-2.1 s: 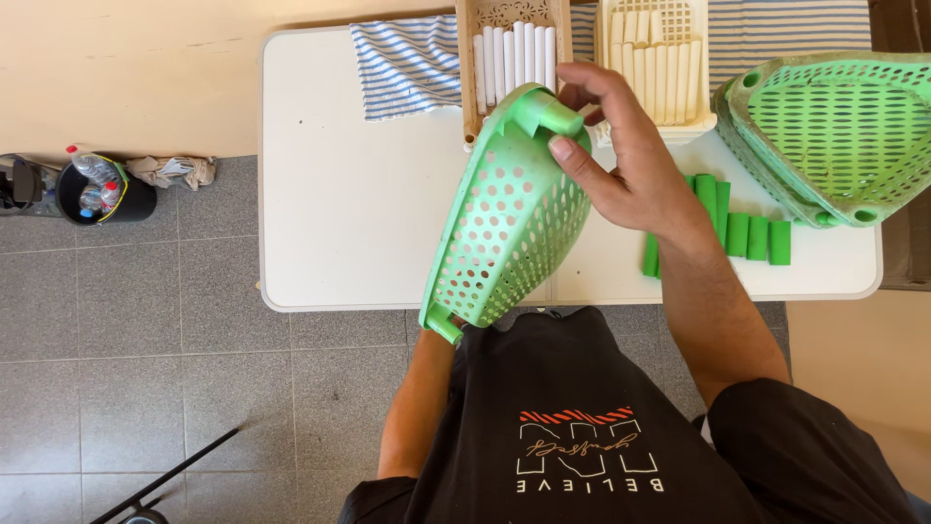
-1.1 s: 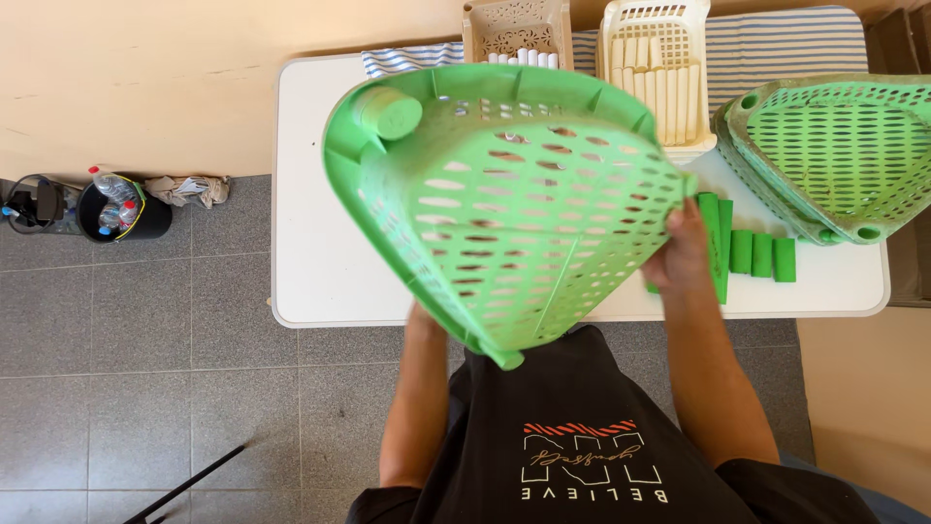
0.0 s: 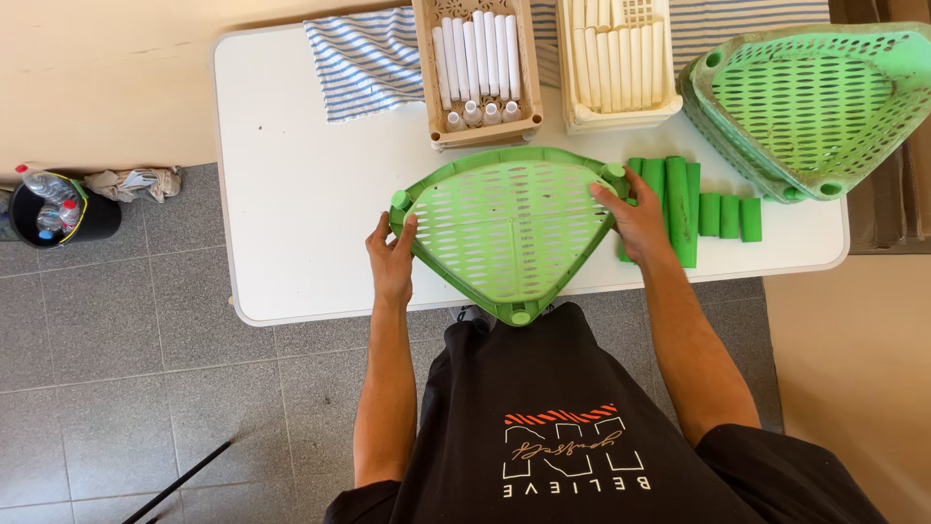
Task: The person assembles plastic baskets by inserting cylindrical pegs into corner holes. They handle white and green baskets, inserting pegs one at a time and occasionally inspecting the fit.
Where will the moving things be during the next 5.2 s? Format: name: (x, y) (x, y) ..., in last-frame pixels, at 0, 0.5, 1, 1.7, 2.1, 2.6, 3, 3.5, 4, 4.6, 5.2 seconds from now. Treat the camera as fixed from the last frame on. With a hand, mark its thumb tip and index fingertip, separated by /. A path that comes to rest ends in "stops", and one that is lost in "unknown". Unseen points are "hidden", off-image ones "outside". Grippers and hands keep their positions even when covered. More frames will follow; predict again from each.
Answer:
green triangular basket: (512, 230) (503, 236) (484, 237) stops
short green peg: (751, 220) (751, 220) (751, 220) (751, 220) (755, 224) (682, 227) (548, 216) (353, 209) (367, 211) (375, 213) (387, 212)
left hand: (412, 218)/(391, 212) (422, 220)/(399, 217) (429, 212)/(394, 202) (745, 250)/(750, 244) (749, 237)/(736, 214) (689, 238)/(678, 215) (541, 230)/(532, 213) (365, 214)/(353, 198) (377, 217)/(366, 204) (381, 219)/(371, 205) (494, 228)/(486, 209)
right hand: (597, 189)/(615, 168) (575, 200)/(588, 198) (650, 214)/(672, 205) (731, 243)/(750, 238) (744, 244)/(746, 242) (684, 250)/(690, 233) (564, 219)/(563, 197) (360, 211)/(341, 202) (374, 215)/(364, 210) (384, 216)/(372, 211) (497, 227)/(494, 201)

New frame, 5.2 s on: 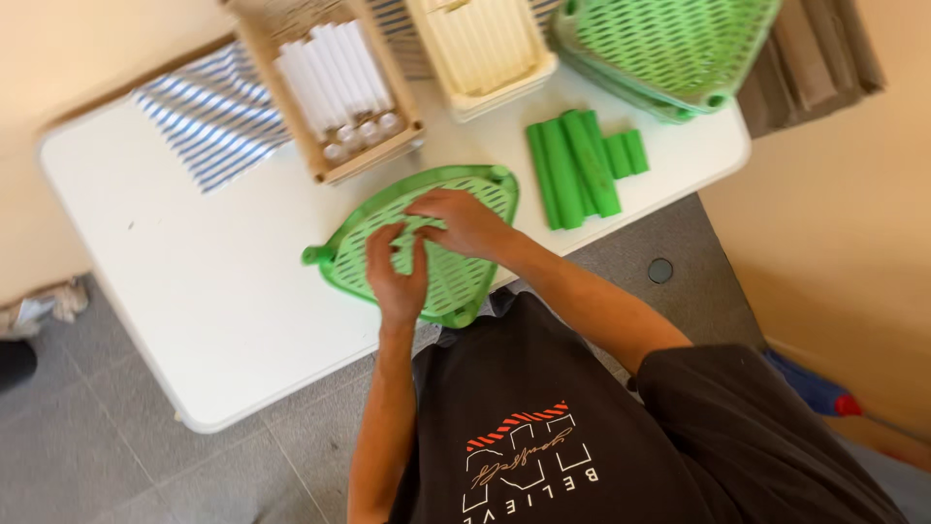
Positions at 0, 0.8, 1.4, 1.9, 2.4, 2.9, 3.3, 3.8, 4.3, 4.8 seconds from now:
short green peg: (636, 151) (623, 149) (612, 161) (488, 179) (407, 222) (425, 226) (480, 172) (506, 166) (499, 171) (498, 176)
left hand: (418, 239)/(402, 225) (630, 149)/(626, 115) (619, 156)/(604, 134) (465, 207)/(460, 190) (412, 265)/(388, 233) (429, 264)/(411, 239) (485, 199)/(472, 173) (495, 178)/(503, 157) (492, 183)/(502, 164) (490, 188)/(494, 173)
right hand: (421, 235)/(408, 212) (635, 158)/(649, 148) (627, 176)/(630, 157) (509, 180)/(500, 155) (426, 216)/(395, 192) (439, 221)/(417, 206) (490, 176)/(467, 156) (506, 172)/(499, 156) (505, 177)/(494, 162) (502, 184)/(496, 167)

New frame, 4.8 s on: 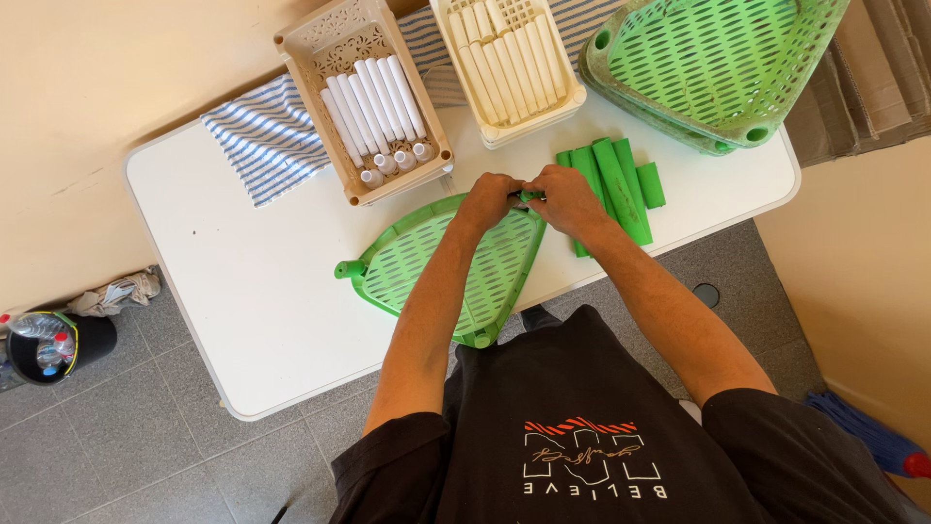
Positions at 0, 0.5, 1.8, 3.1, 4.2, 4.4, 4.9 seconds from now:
short green peg: (650, 185) (650, 185) (683, 183) (486, 270) (473, 362) (481, 361) (484, 353)
left hand: (521, 205)/(526, 191) (503, 191)/(495, 189) (660, 187)/(656, 189) (469, 293)/(462, 267) (475, 373)/(463, 354) (481, 369)/(471, 351) (484, 363)/(476, 344)
right hand: (531, 203)/(527, 186) (576, 181)/(580, 162) (685, 199)/(685, 188) (508, 293)/(497, 266) (486, 378)/(463, 367) (489, 376)/(470, 366) (492, 367)/(474, 356)

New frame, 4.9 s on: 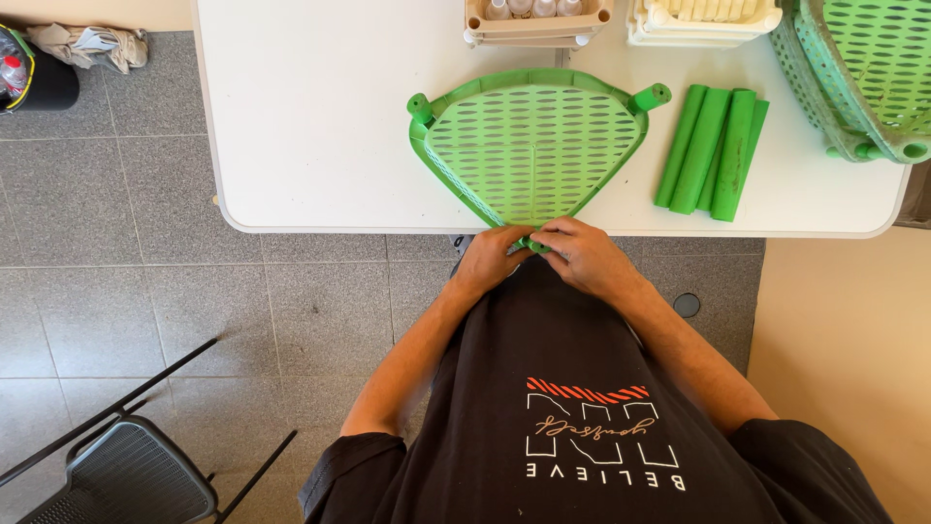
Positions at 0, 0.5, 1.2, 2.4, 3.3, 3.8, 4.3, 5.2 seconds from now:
green triangular basket: (529, 147) (529, 147) (529, 147) (581, 23) outside (554, 28) outside (792, 36)
short green peg: (420, 109) (420, 109) (420, 109) outside outside outside outside outside
short green peg: (650, 99) (650, 99) (650, 99) outside outside outside (612, 74) outside
short green peg: (534, 245) (533, 248) (536, 236) (574, 203) (458, 156) (302, 119) outside outside
left hand: (531, 253)/(533, 230) (527, 252)/(533, 234) (449, 173)/(434, 166) outside (385, 13)/(436, 34) (378, 19)/(441, 25) (349, 30)/(377, 44) (492, 190)/(439, 148)
right hand: (545, 257)/(534, 238) (543, 256)/(532, 241) (634, 157)/(644, 143) outside outside outside outside outside

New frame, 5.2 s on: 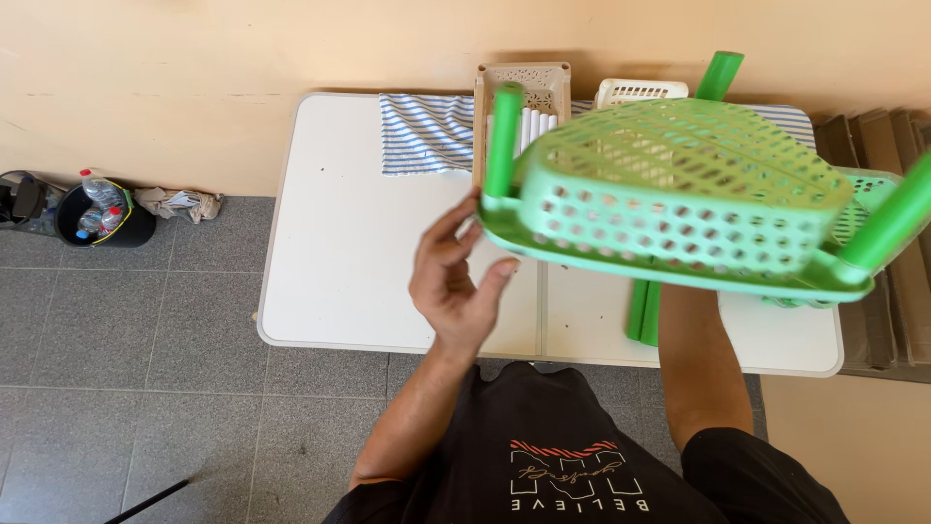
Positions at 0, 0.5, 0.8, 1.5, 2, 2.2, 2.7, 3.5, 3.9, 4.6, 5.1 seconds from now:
green triangular basket: (676, 196) (577, 171) (624, 136) (580, 198) (555, 163) (555, 166) (542, 201) (549, 214) (541, 226) (574, 144) (538, 242)
short green peg: (890, 221) (657, 147) (520, 94) (567, 67) hidden hidden hidden hidden hidden hidden hidden
short green peg: (503, 140) (404, 135) (447, 156) hidden hidden hidden hidden hidden hidden hidden hidden
short green peg: (719, 76) (718, 61) (765, 28) hidden hidden hidden hidden hidden hidden hidden hidden
left hand: (514, 263)/(484, 238) (406, 218)/(398, 195) (432, 233)/(439, 211) (558, 208)/(518, 147) (455, 181)/(456, 165) (450, 184)/(454, 168) (423, 203)/(451, 187) (487, 143)/(501, 153) (489, 134)/(481, 128) (443, 193)/(443, 182) (408, 267)/(420, 256)
right hand: (704, 152)/(696, 142) (745, 140)/(749, 125) (804, 86)/(815, 65) (566, 136)/(561, 119) (733, 187)/(736, 159) (724, 198)/(708, 172) (706, 201)/(674, 195) (624, 187)/(618, 158) (618, 193)/(605, 189) (616, 215)/(640, 191) (680, 279)/(655, 280)

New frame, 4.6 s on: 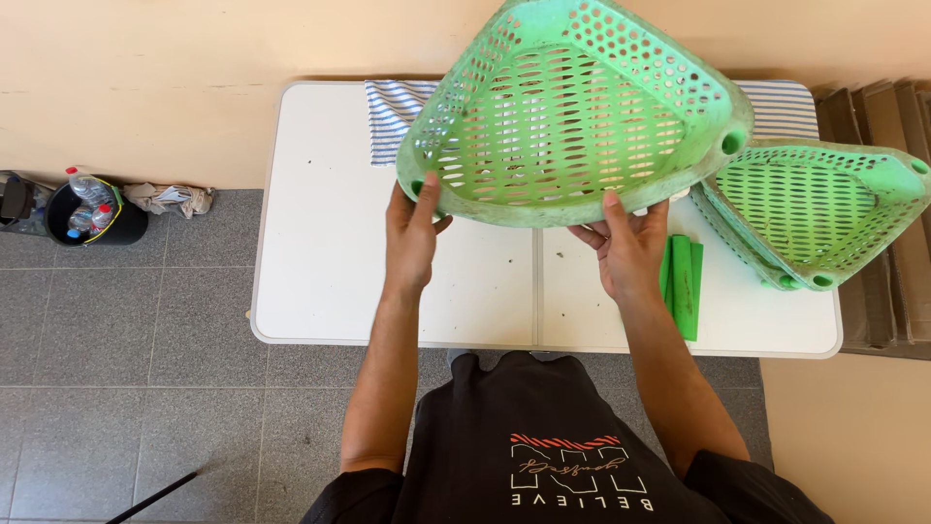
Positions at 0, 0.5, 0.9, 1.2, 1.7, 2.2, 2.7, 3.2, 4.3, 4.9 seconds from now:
green triangular basket: (567, 119) (533, 224) (533, 268) (522, 271) (520, 272) (522, 269) (515, 274) stops
long green tube: (682, 288) (682, 288) (682, 288) (682, 288) (682, 288) (682, 288) (682, 288) (684, 275) (560, 243) (542, 228)
left hand: (428, 179)/(430, 165) (397, 257)/(410, 244) (414, 311)/(421, 294) (416, 298)/(423, 287) (418, 296)/(425, 288) (419, 291)/(424, 281) (534, 265)/(529, 241) (678, 293)/(665, 284) (547, 265)/(547, 241) (524, 228)/(479, 189)
right hand: (613, 195)/(639, 168) (682, 260)/(656, 261) (659, 302)/(646, 298) (631, 305)/(621, 300) (621, 303)/(611, 297) (619, 300)/(614, 297) (690, 297)/(698, 293) (676, 298)/(688, 299) (543, 267)/(549, 247) (560, 258)/(567, 236)

